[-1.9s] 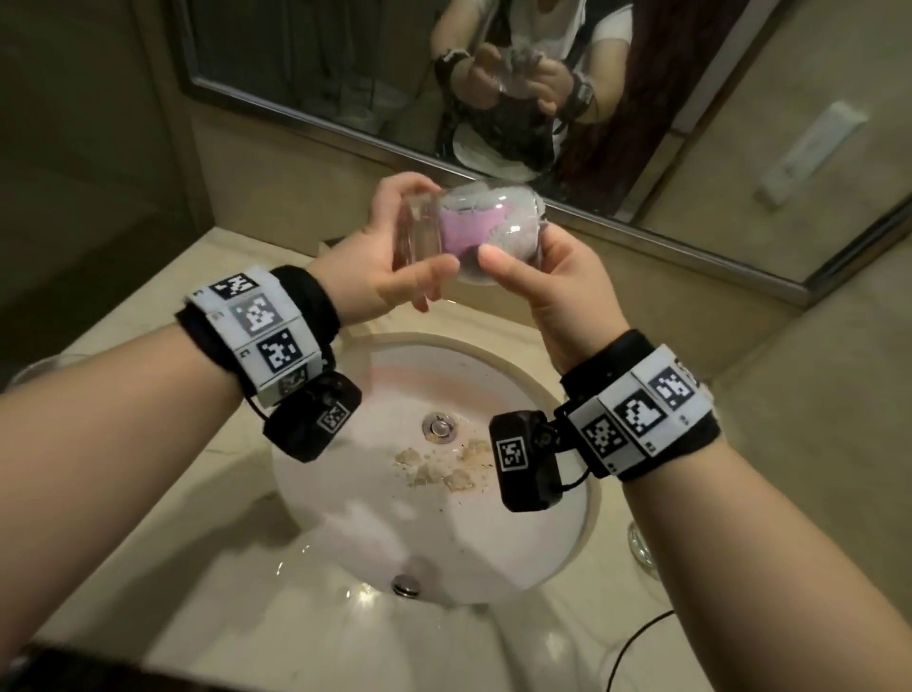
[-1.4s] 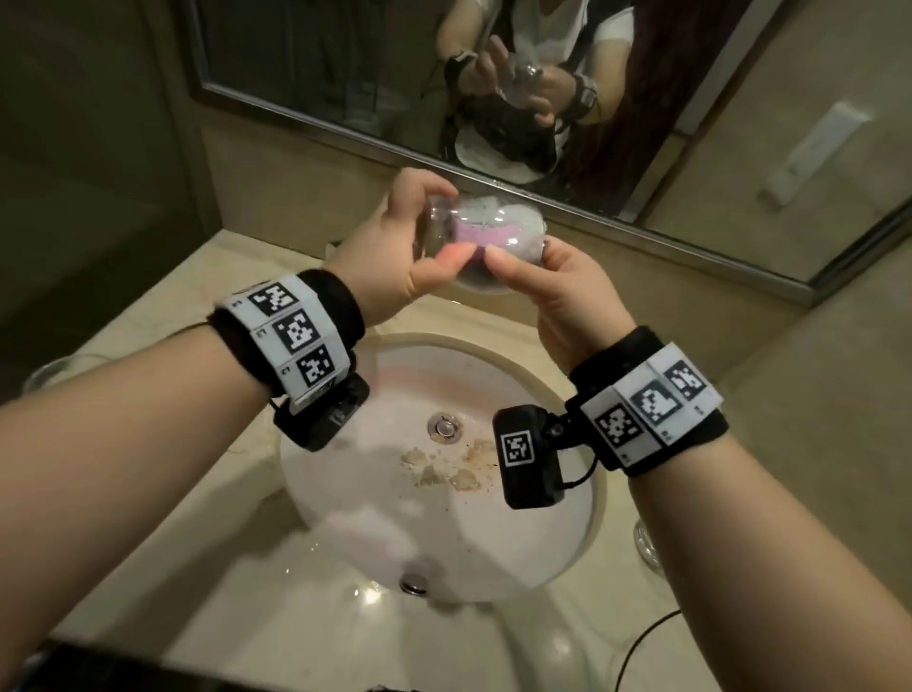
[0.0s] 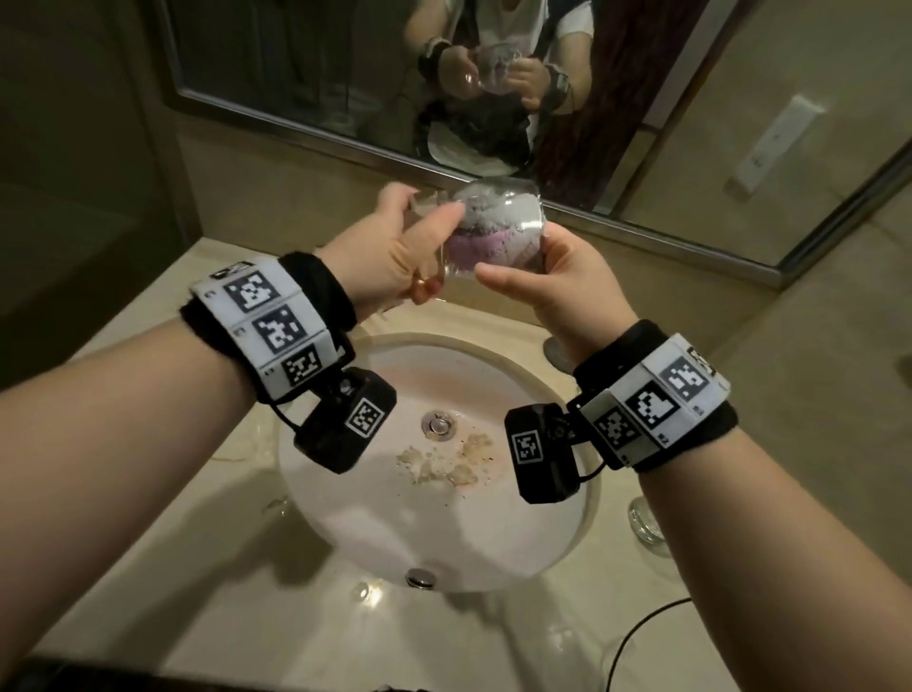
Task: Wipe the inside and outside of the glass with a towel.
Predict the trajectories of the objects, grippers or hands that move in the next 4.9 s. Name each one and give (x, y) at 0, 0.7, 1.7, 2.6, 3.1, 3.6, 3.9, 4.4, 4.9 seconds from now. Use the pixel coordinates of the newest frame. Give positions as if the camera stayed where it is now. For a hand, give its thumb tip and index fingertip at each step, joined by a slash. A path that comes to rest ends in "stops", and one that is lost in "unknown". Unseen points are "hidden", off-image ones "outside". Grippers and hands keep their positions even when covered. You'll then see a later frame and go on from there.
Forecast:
clear glass tumbler: (479, 228) (484, 220) (486, 205) (494, 212) (489, 205) (478, 197) (481, 193) (495, 214) (486, 206)
gray and purple towel: (494, 231) (495, 224) (506, 204) (508, 211) (500, 205) (503, 197) (503, 196) (514, 216) (511, 203)
left hand: (457, 200)/(443, 207) (459, 167)/(463, 224) (481, 253)/(452, 156) (476, 262)/(455, 165) (474, 200)/(445, 154) (482, 260)/(446, 148) (473, 144)/(449, 178) (483, 230)/(462, 166) (447, 107)/(495, 226)
right hand: (472, 278)/(476, 236) (472, 269)/(481, 224) (496, 227)/(481, 213) (505, 217)/(490, 205) (518, 193)/(480, 206) (482, 236)/(500, 189) (476, 239)/(500, 182) (490, 280)/(481, 207) (499, 251)/(504, 189)

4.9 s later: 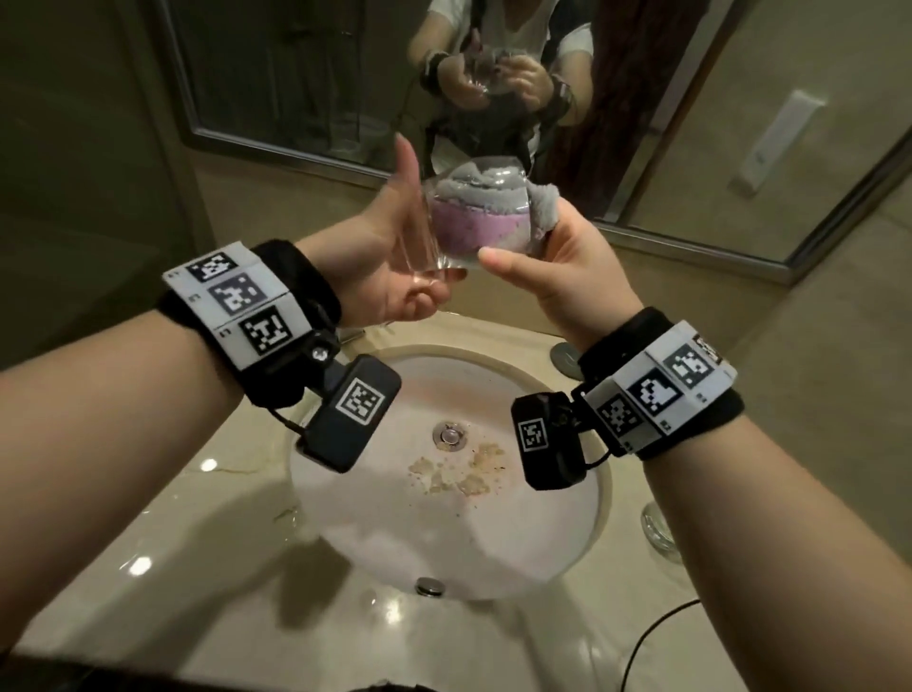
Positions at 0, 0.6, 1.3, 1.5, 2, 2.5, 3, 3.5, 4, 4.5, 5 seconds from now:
clear glass tumbler: (466, 217) (488, 260) (466, 224) (470, 227) (487, 271) (464, 272) (433, 354) (561, 403) (792, 520) (737, 582) (694, 576)
gray and purple towel: (489, 213) (576, 255) (541, 214) (535, 225) (553, 226) (564, 365) (501, 368) (543, 367) (593, 448) (594, 480) (597, 491)
left hand: (417, 128)/(480, 236) (488, 264)/(459, 212) (457, 195)/(441, 199) (437, 183)/(446, 230) (474, 240)/(459, 245) (445, 281)/(455, 279) (402, 423)/(468, 333) (575, 494)/(551, 360) (606, 473)/(571, 418) (574, 488)/(553, 431) (574, 493)/(568, 469)
right hand: (478, 258)/(483, 200) (632, 216)/(587, 211) (549, 227)/(560, 218) (530, 261)/(552, 240) (568, 227)/(589, 209) (604, 263)/(586, 293) (549, 309)/(508, 328) (526, 450)/(573, 357) (754, 524)/(807, 480) (710, 594)/(766, 558) (673, 591)/(722, 547)

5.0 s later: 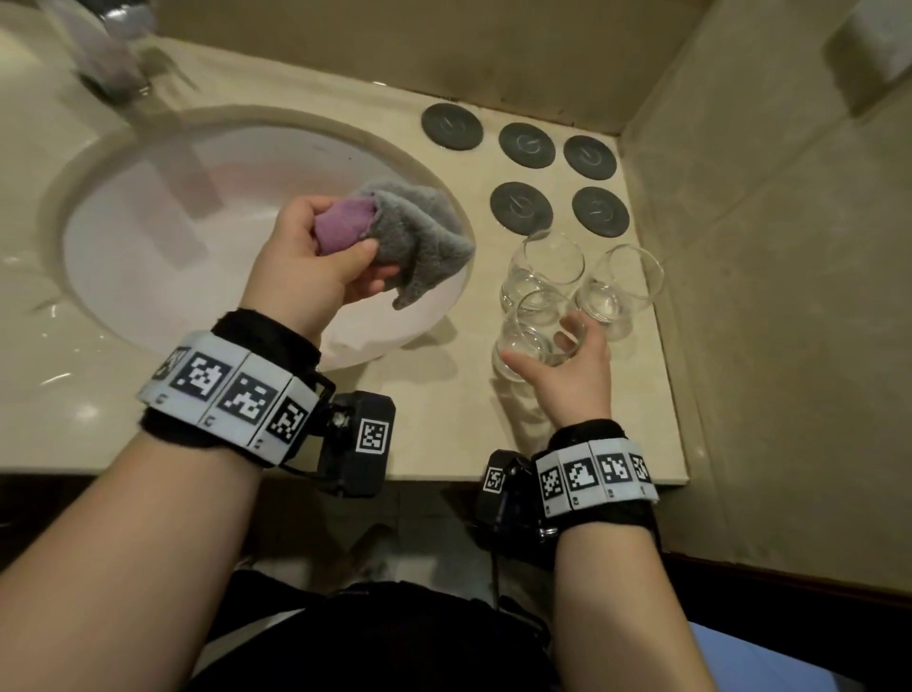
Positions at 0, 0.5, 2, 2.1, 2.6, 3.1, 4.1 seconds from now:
clear glass tumbler: (536, 335) (506, 329) (458, 346) stops
gray and purple towel: (399, 235) (398, 224) outside outside outside (41, 127) (337, 86)
clear glass tumbler: hidden hidden outside outside outside outside (64, 25)
left hand: (372, 240)/(354, 207) (364, 222)/(351, 207) outside outside outside outside (53, 62)/(76, 50)
right hand: (507, 348)/(569, 305) (476, 351)/(536, 298) outside outside outside (30, 106)/(19, 100) (348, 7)/(307, 37)

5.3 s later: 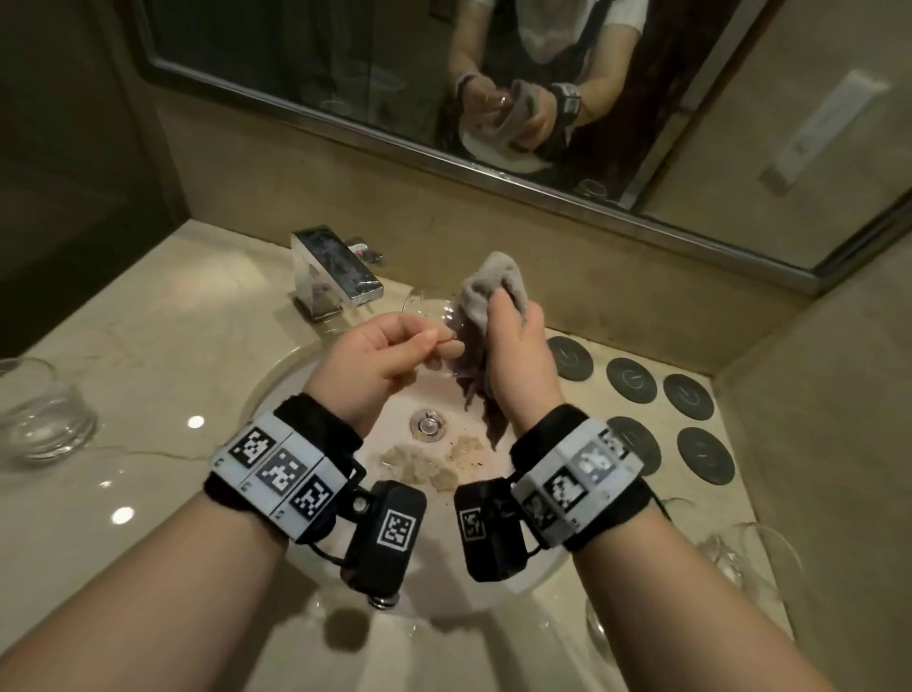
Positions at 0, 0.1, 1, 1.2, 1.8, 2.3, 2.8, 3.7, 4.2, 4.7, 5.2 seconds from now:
gray and purple towel: (487, 321) (473, 301) (482, 342) (484, 321) (481, 272) (464, 279) (489, 278) (478, 257) (476, 274) (465, 264) (469, 268)
clear glass tumbler: (432, 325) (428, 333) (446, 308) (451, 285) (447, 334) (437, 308) (436, 290) (414, 298) (416, 281) (398, 279) (409, 272)
left hand: (434, 336)/(446, 336) (422, 329)/(432, 327) (436, 317)/(444, 299) (434, 274)/(409, 261) (461, 306)/(457, 292) (417, 229)/(430, 258) (433, 239)/(432, 268) (383, 208)/(421, 270) (435, 242)/(428, 251) (421, 247)/(413, 252) (415, 216)/(409, 245)
right hand: (491, 286)/(492, 296) (469, 307)/(482, 284) (482, 292)/(478, 299) (494, 280)/(493, 288) (468, 257)/(474, 221) (461, 291)/(512, 231) (491, 247)/(464, 258) (471, 223)/(463, 226) (474, 236)/(414, 259) (462, 242)/(426, 251) (452, 253)/(417, 267)

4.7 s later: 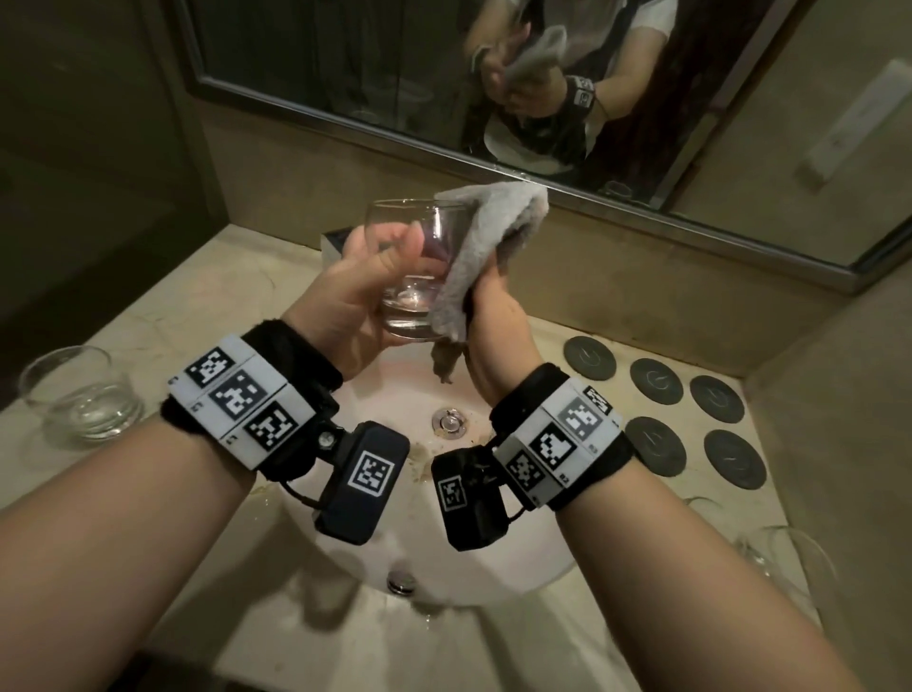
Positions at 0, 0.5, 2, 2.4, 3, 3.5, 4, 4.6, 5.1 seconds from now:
gray and purple towel: (483, 257) (487, 261) (469, 280) (467, 290) (494, 262) (487, 269) (501, 266) (523, 261) (546, 251)
clear glass tumbler: (418, 268) (428, 262) (407, 283) (436, 289) (459, 260) (457, 266) (474, 262) (492, 259) (517, 250)
left hand: (438, 233)/(434, 246) (433, 206)/(429, 239) (380, 240)/(416, 282) (414, 244)/(440, 270) (459, 243)/(429, 220) (435, 209)/(445, 263) (436, 212)/(458, 258) (489, 277)/(464, 220) (505, 265)/(485, 199)
right hand: (480, 234)/(447, 245) (470, 246)/(437, 261) (503, 314)/(505, 236) (489, 249)/(453, 271) (463, 308)/(458, 258) (457, 311)/(462, 259) (470, 312)/(487, 256) (485, 294)/(493, 247) (515, 276)/(512, 240)

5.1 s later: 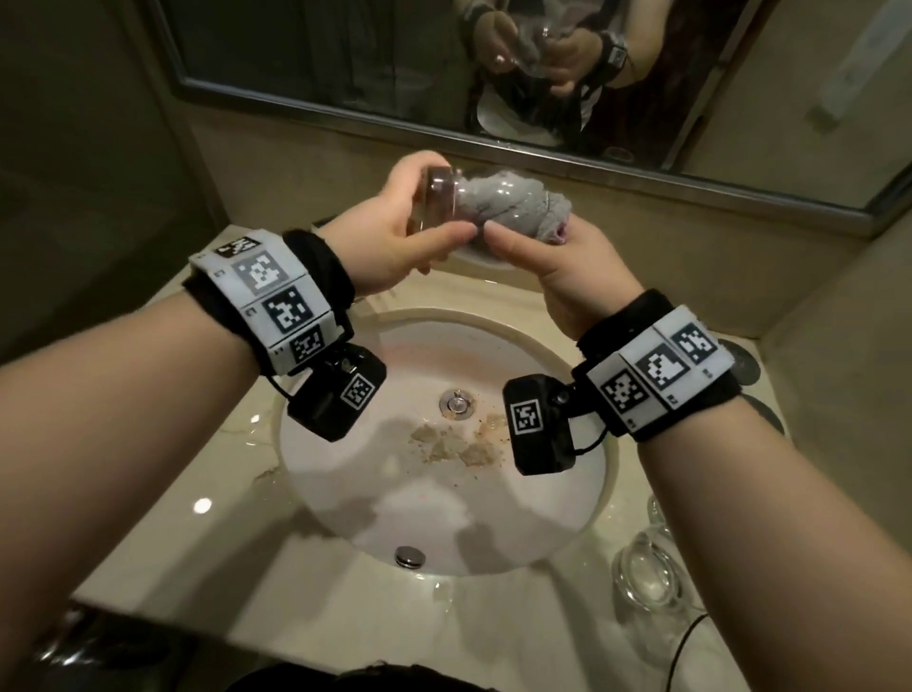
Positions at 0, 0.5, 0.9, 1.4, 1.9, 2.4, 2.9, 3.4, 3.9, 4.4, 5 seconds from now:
gray and purple towel: (513, 211) (514, 218) (532, 204) (519, 209) (529, 209) (558, 201) (553, 198) (553, 201) (572, 204) (570, 195) (542, 202)
clear glass tumbler: (484, 214) (488, 216) (505, 208) (497, 210) (506, 205) (530, 206) (528, 200) (527, 202) (551, 204) (551, 195) (521, 200)
left hand: (473, 229)/(451, 166) (475, 163)/(474, 240) (488, 245)/(477, 151) (479, 163)/(451, 168) (458, 138)/(495, 224) (510, 244)/(493, 154) (524, 194)/(491, 149) (496, 136)/(527, 222) (525, 247)/(521, 163) (538, 166)/(505, 163) (513, 145)/(500, 206)
right hand: (484, 240)/(478, 203) (483, 255)/(498, 203) (502, 229)/(504, 187) (492, 246)/(501, 192) (502, 263)/(526, 196) (531, 239)/(520, 192) (525, 241)/(527, 194) (523, 250)/(538, 196) (541, 249)/(547, 197) (536, 239)/(545, 189) (510, 257)/(531, 192)

